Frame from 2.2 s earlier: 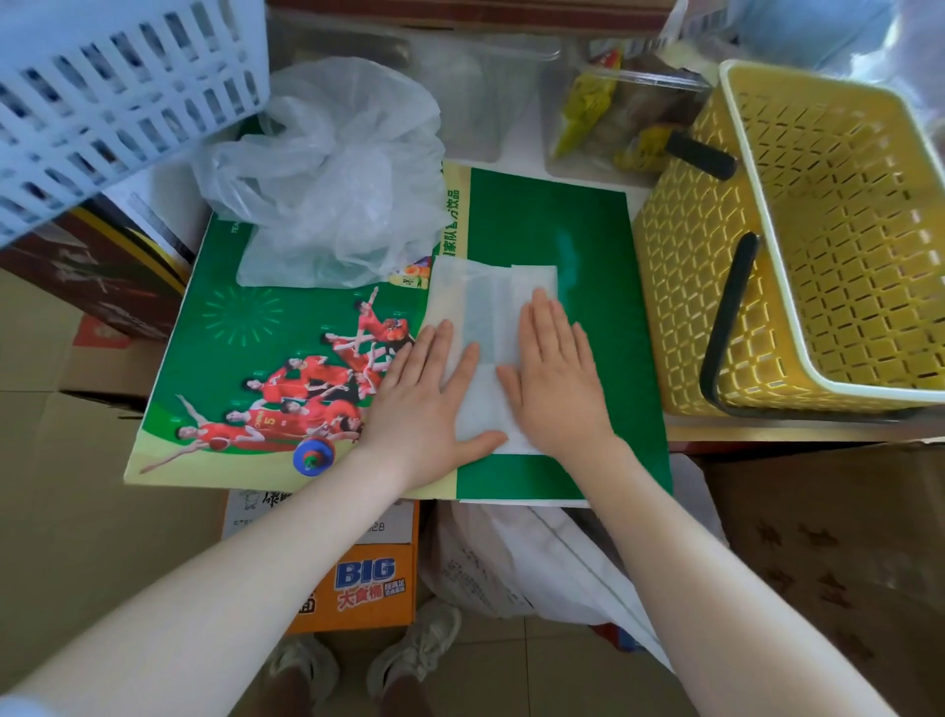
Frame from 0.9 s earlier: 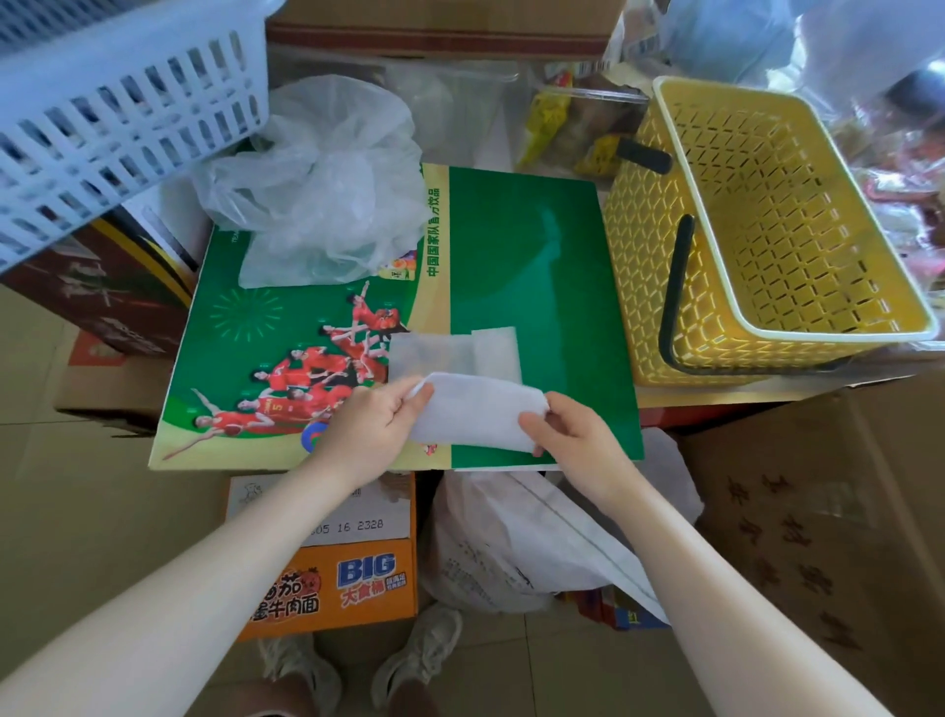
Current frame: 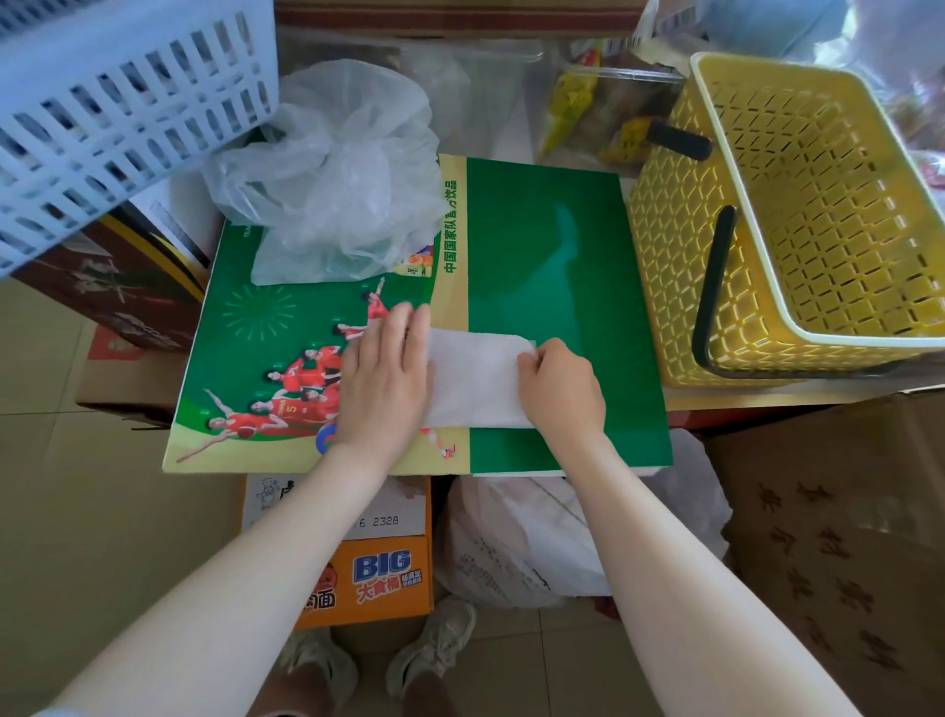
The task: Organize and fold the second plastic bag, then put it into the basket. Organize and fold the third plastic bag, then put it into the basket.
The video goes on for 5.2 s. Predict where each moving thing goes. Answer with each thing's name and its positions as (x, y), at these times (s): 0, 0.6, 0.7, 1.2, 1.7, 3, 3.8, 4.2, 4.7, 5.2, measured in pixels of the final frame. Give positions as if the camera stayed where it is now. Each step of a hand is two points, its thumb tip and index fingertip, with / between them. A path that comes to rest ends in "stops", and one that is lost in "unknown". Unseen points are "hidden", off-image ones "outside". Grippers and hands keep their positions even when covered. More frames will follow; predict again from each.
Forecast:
folded white plastic bag: (472, 380) (471, 382) (468, 384) (484, 386) (472, 384) (790, 256) (780, 287) stops
translucent white plastic bag with handles: (340, 204) (340, 204) (340, 204) (340, 204) (340, 204) (340, 204) (336, 195) (379, 232) (504, 266) (526, 293)
crumpled translucent plastic bag: (331, 133) (331, 133) (331, 133) (331, 133) (331, 133) (331, 133) (345, 145) (379, 176) (423, 183) (477, 177)
left hand: (412, 362)/(412, 317) (456, 416)/(446, 329) (457, 416)/(440, 330) (490, 376)/(489, 318) (441, 390)/(413, 323) (581, 307)/(600, 316) (388, 257)/(366, 198) (394, 277)/(394, 243) (400, 292)/(393, 240) (424, 274)/(475, 242)
right hand: (532, 350)/(539, 369) (434, 384)/(452, 348) (451, 385)/(469, 350) (502, 388)/(514, 332) (457, 376)/(508, 320) (852, 265)/(839, 255) (501, 243)/(486, 248) (441, 246)/(493, 235) (589, 192)/(566, 216) (574, 250)/(565, 246)

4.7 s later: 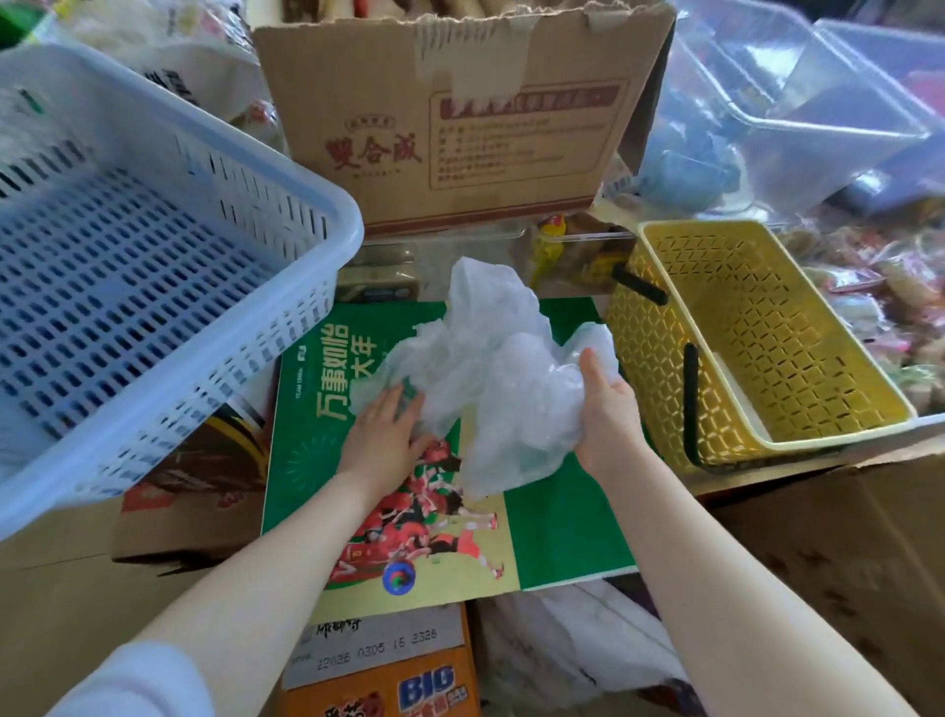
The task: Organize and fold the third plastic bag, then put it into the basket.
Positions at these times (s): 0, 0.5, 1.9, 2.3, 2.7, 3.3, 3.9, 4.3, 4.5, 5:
translucent white plastic bag with handles: (524, 407) (547, 430) outside outside outside outside outside outside outside outside
crumpled translucent plastic bag: (443, 337) (486, 328) (465, 336) stops
left hand: (433, 429)/(421, 382) (451, 409)/(490, 377) (328, 524)/(326, 619) outside/(335, 528) outside outside/(559, 696) (370, 655)/(380, 696) outside/(409, 612) outside outside/(325, 694)
right hand: (583, 346)/(566, 360) (580, 391)/(572, 388) (426, 629)/(433, 651) (574, 543)/(519, 551) (607, 593)/(554, 593) (683, 556)/(660, 535) (568, 638)/(582, 650) (472, 679)/(489, 693) (472, 683)/(491, 681) (432, 685)/(440, 695)

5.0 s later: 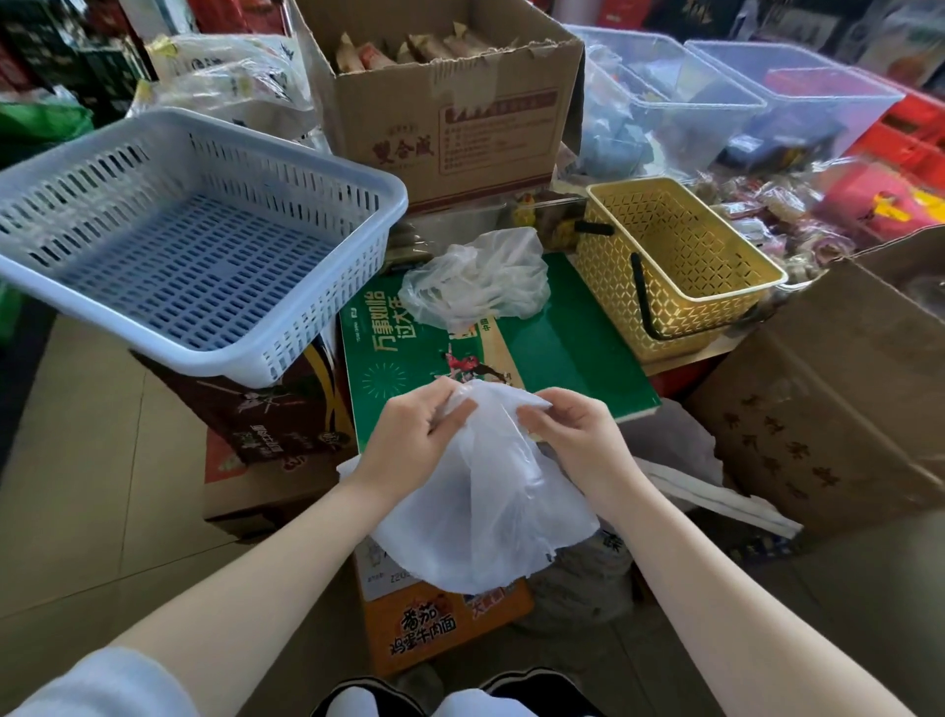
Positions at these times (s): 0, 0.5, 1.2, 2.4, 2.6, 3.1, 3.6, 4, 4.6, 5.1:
translucent white plastic bag with handles: (480, 495) (466, 532) (476, 481) (423, 513) (409, 505) (436, 525) (481, 510) (601, 476) (633, 490) (623, 508)
left hand: (476, 399)/(453, 418) (473, 445)/(472, 433) (452, 383)/(444, 399) (421, 370)/(420, 394) (415, 379)/(395, 387) (378, 367)/(375, 403) (364, 398)/(363, 407) (586, 442)/(570, 425) (593, 455)/(565, 447) (610, 462)/(542, 470)
right hand: (512, 407)/(516, 421) (519, 380)/(524, 407) (569, 377)/(525, 401) (438, 420)/(445, 423) (457, 417)/(461, 419) (481, 458)/(500, 477) (544, 447)/(577, 463) (587, 434)/(584, 441) (695, 434)/(706, 436) (694, 418)/(697, 398)

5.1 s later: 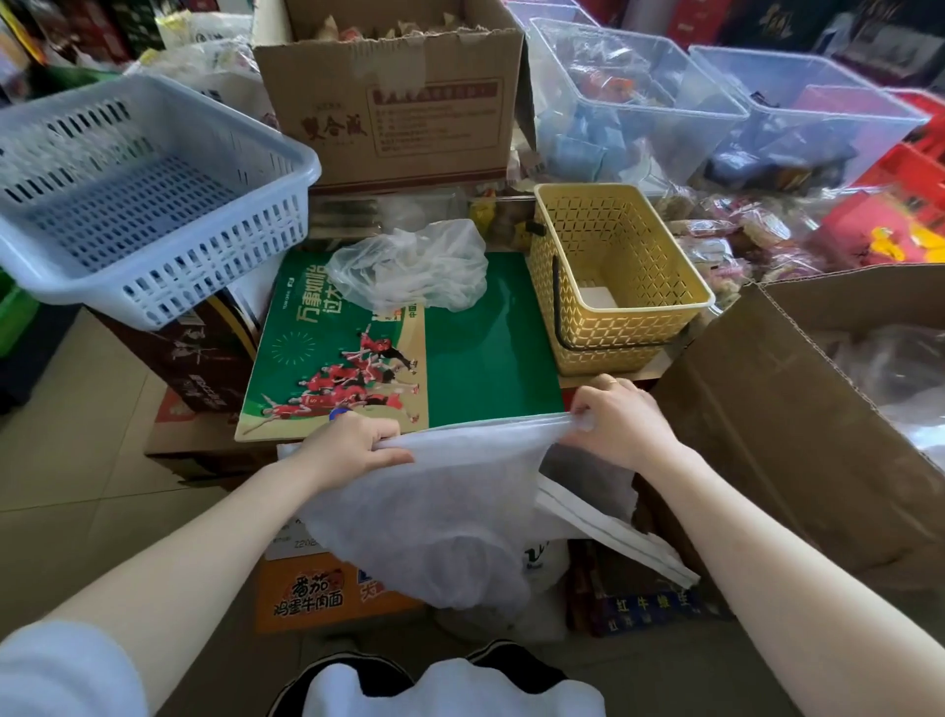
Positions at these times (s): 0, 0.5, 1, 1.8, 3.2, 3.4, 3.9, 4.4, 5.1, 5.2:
translucent white plastic bag with handles: (443, 506) (446, 446) (398, 350) (366, 332) (352, 358) (360, 357) (391, 361) (385, 361) (378, 361) (377, 358)
left hand: (420, 453)/(370, 452) (389, 404)/(340, 401) (294, 284)/(318, 287) (307, 386)/(311, 390) (360, 416)/(369, 397) (375, 405)/(377, 401) (373, 416)/(380, 399) (343, 425)/(365, 414) (364, 428)/(358, 387) (362, 428)/(348, 381)
right hand: (554, 430)/(571, 412) (464, 374)/(475, 385) (386, 299)/(404, 272) (402, 410)/(399, 360) (489, 412)/(492, 389) (499, 407)/(488, 396) (528, 409)/(528, 389) (539, 428)/(536, 423) (542, 413)/(542, 413) (540, 399)/(541, 397)

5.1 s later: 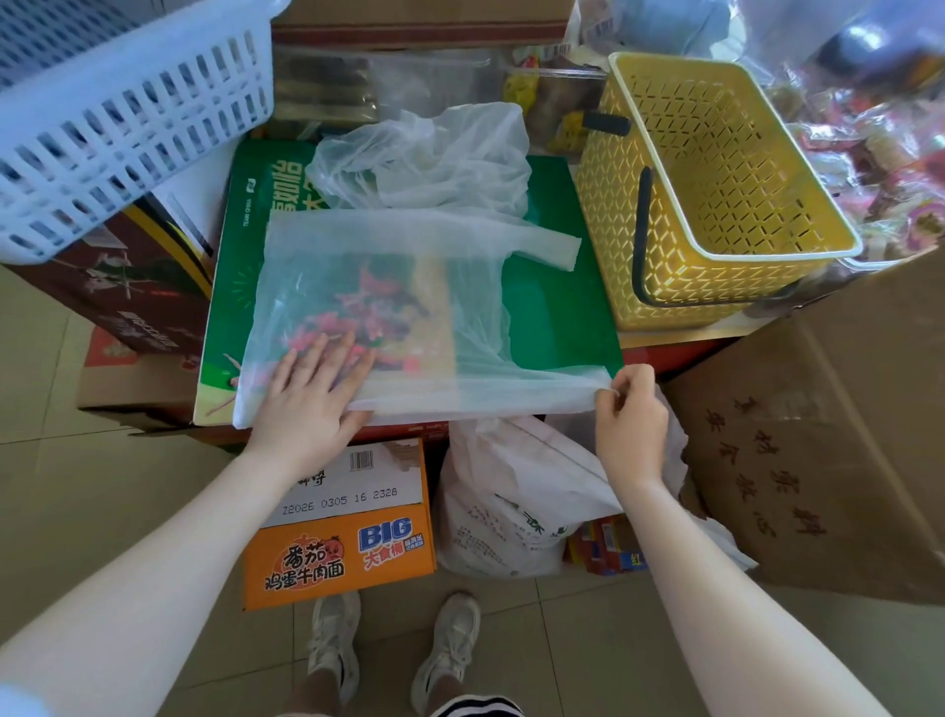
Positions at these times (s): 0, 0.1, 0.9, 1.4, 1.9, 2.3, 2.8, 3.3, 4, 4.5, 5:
translucent white plastic bag with handles: (391, 313) (391, 312) (449, 319) (460, 317) (446, 324) (422, 334) (403, 321) (409, 312) (399, 308) (383, 314) (375, 359)
left hand: (375, 405)/(361, 346) (375, 409)/(348, 338) (599, 354)/(590, 359) (627, 337)/(631, 352) (635, 346)/(613, 348) (587, 382)/(540, 387) (542, 374)/(523, 349) (421, 430)/(419, 358) (290, 421)/(348, 363) (274, 373)/(298, 369) (243, 349)/(246, 359)
right hand: (611, 389)/(613, 392) (614, 374)/(618, 373) (639, 371)/(659, 358) (632, 374)/(639, 365) (635, 360)/(634, 368) (635, 364)/(631, 378) (632, 350)/(623, 356) (429, 393)/(436, 353) (395, 429)/(402, 363) (476, 418)/(457, 392) (445, 373)/(476, 392)

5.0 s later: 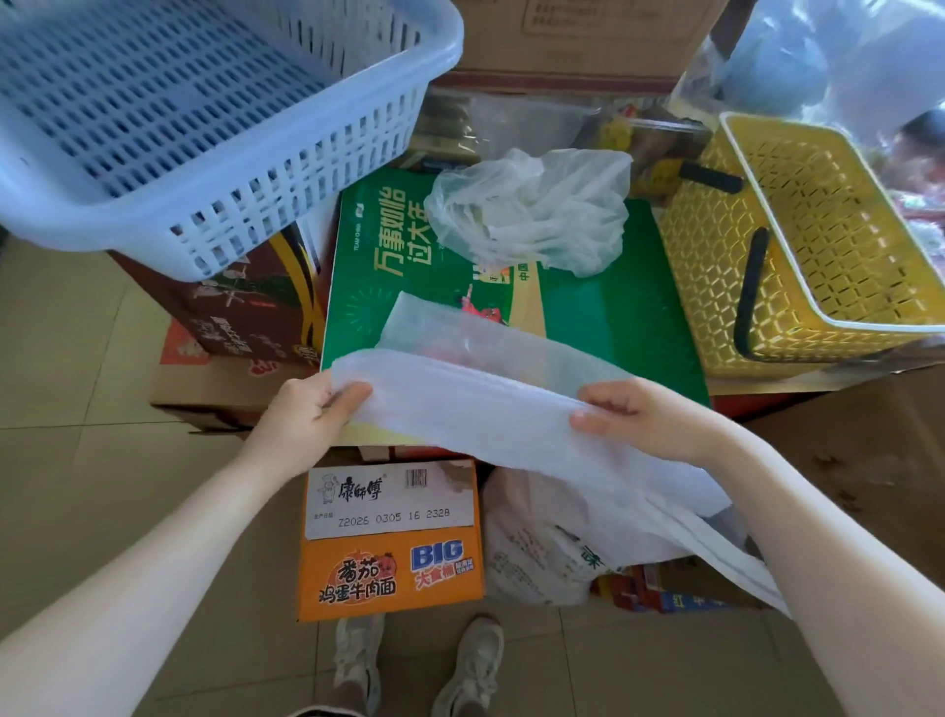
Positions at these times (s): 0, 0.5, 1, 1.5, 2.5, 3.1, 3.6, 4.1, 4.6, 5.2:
translucent white plastic bag with handles: (502, 396) (502, 367) (498, 352) (497, 355) (508, 351) (498, 360) (502, 350) (489, 361) (530, 378) (550, 378)
left hand: (379, 377)/(383, 387) (408, 345)/(410, 336) (379, 313)/(369, 326) (457, 348)/(426, 311) (474, 389)/(429, 291) (468, 376)/(434, 294) (477, 383)/(433, 291) (474, 372)/(442, 354) (550, 405)/(530, 348) (537, 440)/(522, 387)
right hand: (563, 414)/(593, 435) (573, 359)/(584, 378) (554, 315)/(556, 325) (543, 316)/(560, 327) (627, 363)/(614, 340) (591, 367)/(628, 334) (538, 346)/(544, 302) (594, 353)/(611, 329) (615, 417)/(616, 379) (609, 385)/(630, 410)

